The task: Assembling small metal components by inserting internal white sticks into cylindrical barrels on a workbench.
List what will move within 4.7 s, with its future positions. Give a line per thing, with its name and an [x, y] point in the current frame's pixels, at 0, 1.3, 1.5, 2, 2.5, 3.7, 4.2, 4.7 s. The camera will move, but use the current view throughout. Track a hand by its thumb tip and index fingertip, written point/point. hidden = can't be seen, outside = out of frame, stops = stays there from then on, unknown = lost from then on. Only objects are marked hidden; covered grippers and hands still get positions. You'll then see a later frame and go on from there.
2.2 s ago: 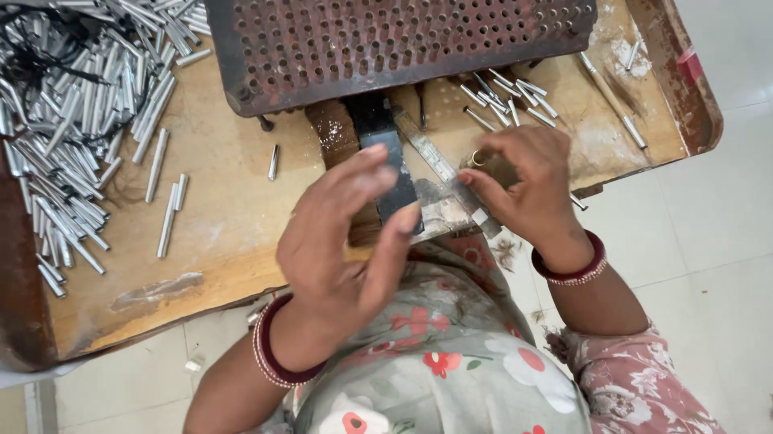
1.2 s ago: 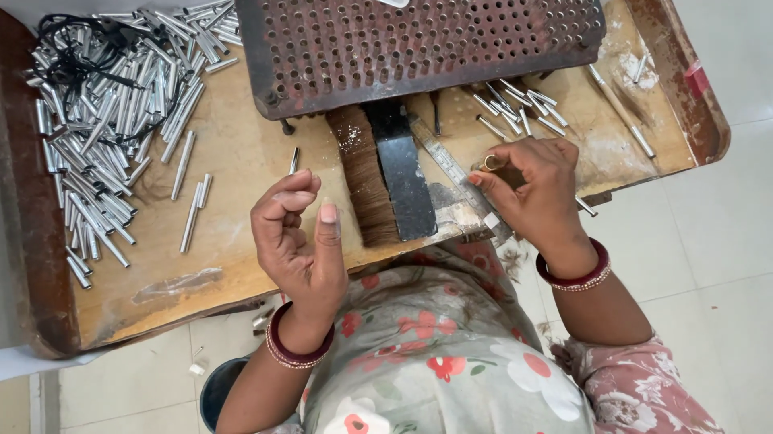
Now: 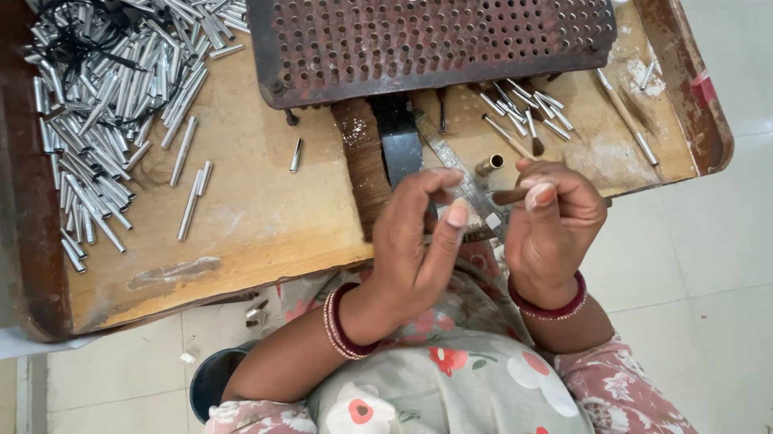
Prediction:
short silver metal ferrule: [296, 156] [308, 155] [346, 177] [460, 245] [459, 253] [445, 260] [382, 220] [370, 210]
wooden stick with metal ends: [531, 158] [531, 158] [531, 158] [531, 158] [531, 158] [531, 158] [551, 172] [461, 233]
tuft of brown bristles: [510, 197] [513, 220] [493, 233] [478, 244] [473, 251] hidden hidden hidden
left hand: [461, 207]/[455, 177] [291, 164]/[292, 155] [403, 235]/[441, 196] [444, 247]/[437, 237] [440, 254]/[439, 242] [446, 263]/[439, 250] [390, 227]/[384, 216] [380, 214]/[382, 203]
right hand: [543, 192]/[533, 186] [528, 220]/[531, 212] [512, 233]/[512, 222] [498, 238]/[486, 230] [485, 250]/[482, 241] [464, 267]/[468, 242] [553, 174]/[569, 172] [475, 237]/[488, 230]

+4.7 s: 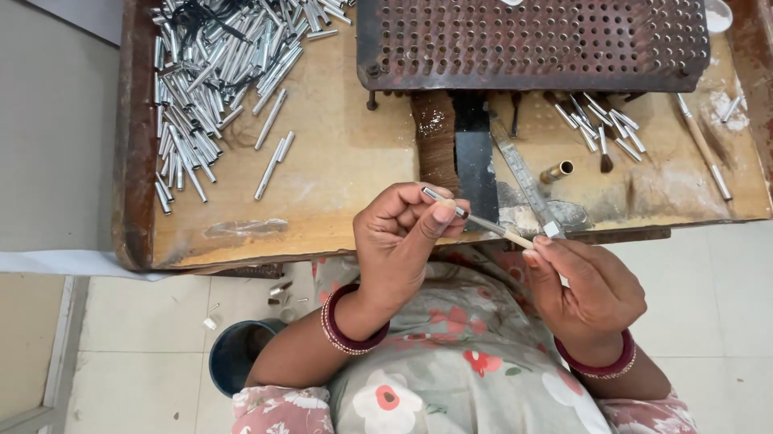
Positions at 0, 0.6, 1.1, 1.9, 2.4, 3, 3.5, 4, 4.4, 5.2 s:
short silver metal ferrule: [440, 200] [485, 236] [507, 267] [499, 271] [503, 266] [575, 256] [562, 268] [631, 188] [559, 145] [559, 145]
wooden stick with metal ends: [517, 239] [613, 179] stops
tuft of brown bristles: hidden [469, 226] hidden hidden [494, 250] [580, 229] [565, 240] [629, 165] hidden hidden
left hand: [442, 207]/[444, 198] [483, 244]/[491, 238] [484, 254]/[490, 249] [479, 248]/[485, 251] [508, 275]/[509, 260] [525, 309]/[516, 278] [516, 301]/[497, 280] [486, 268]/[481, 265] [402, 251]/[412, 175] [433, 225]/[430, 209]
right hand: [529, 245]/[545, 240] [543, 215]/[556, 194] [509, 274]/[522, 257] [503, 283]/[517, 266] [511, 275]/[523, 262] [582, 261]/[591, 253] [575, 276]/[570, 267] [643, 202]/[646, 200] [484, 224]/[494, 212] [451, 212]/[459, 210]

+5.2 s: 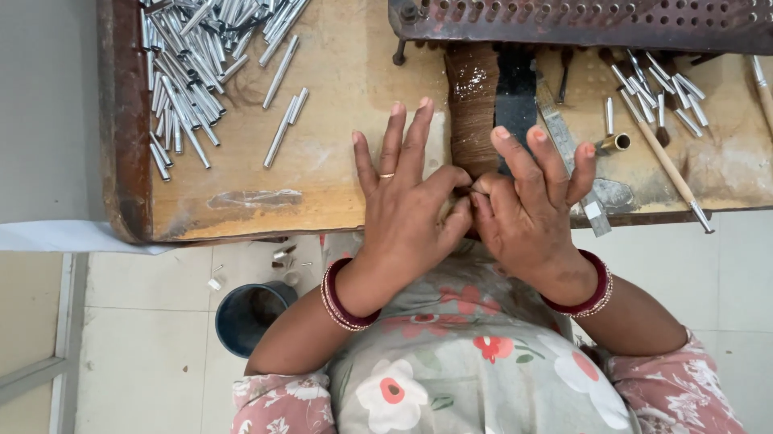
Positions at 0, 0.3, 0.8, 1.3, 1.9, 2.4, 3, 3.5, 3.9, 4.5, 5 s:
small brass cylinder cup: [612, 145] [612, 145] [612, 145] [612, 145] [612, 145] [607, 160] [606, 168] [604, 166] [611, 162] stops
tuft of brown bristles: [469, 189] [484, 184] [532, 227] [511, 217] [644, 173] [612, 158] [615, 165] [603, 164] [606, 160] [602, 154] [613, 163]
left hand: [460, 203]/[459, 186] [458, 201]/[459, 187] [527, 227]/[517, 235] [485, 211]/[486, 225] [563, 182]/[544, 153] [598, 169]/[636, 91] [592, 184]/[622, 94] [424, 168]/[412, 177] [434, 157]/[417, 143] [436, 160]/[420, 145] [506, 184]/[497, 161]
right hand: [480, 190]/[489, 188] [506, 187]/[513, 186] [534, 226]/[543, 224] [574, 231]/[582, 210] [665, 177]/[654, 183] [634, 152]/[632, 154] [574, 223]/[627, 145] [567, 170]/[601, 155] [574, 160]/[607, 147] [574, 169]/[610, 147] [620, 153]/[624, 156]

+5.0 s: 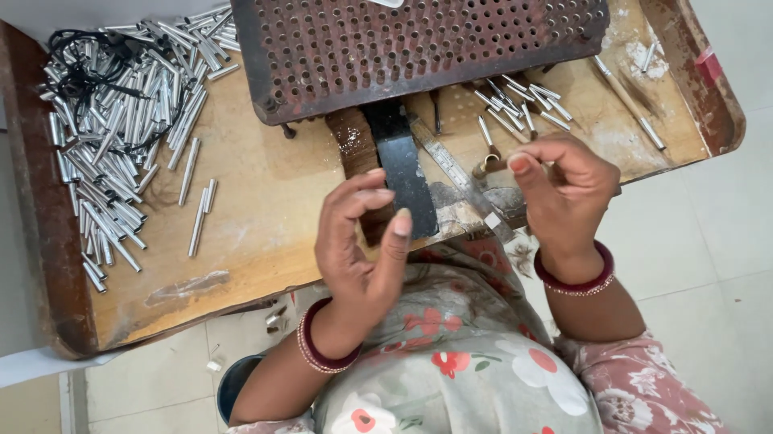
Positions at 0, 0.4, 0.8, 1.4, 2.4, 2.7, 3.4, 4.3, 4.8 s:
short silver metal ferrule: [210, 195] [210, 195] [210, 195] [210, 195] [434, 247] [454, 250] [436, 259] [437, 256] [366, 221]
wooden stick with metal ends: [530, 146] [530, 146] [530, 146] [530, 146] [530, 146] [530, 146] [530, 146] [530, 146] [540, 203]
tuft of brown bristles: [498, 166] [487, 214] [487, 229] [524, 205] [473, 237] [478, 248] [472, 257] hidden hidden
left hand: [397, 212]/[380, 195] [471, 221]/[473, 213] [465, 227]/[465, 233] [181, 163]/[183, 160] [422, 255]/[420, 230] [433, 251]/[436, 238] [421, 260]/[424, 247] [439, 263]/[435, 237] [378, 225]/[377, 213]
right hand: [497, 157]/[508, 157] [513, 212]/[509, 205] [483, 249]/[483, 206] [539, 201]/[546, 194] [490, 228]/[487, 220] [502, 239]/[489, 234] [458, 331]/[456, 228] [464, 270]/[468, 252] [539, 201]/[558, 198]

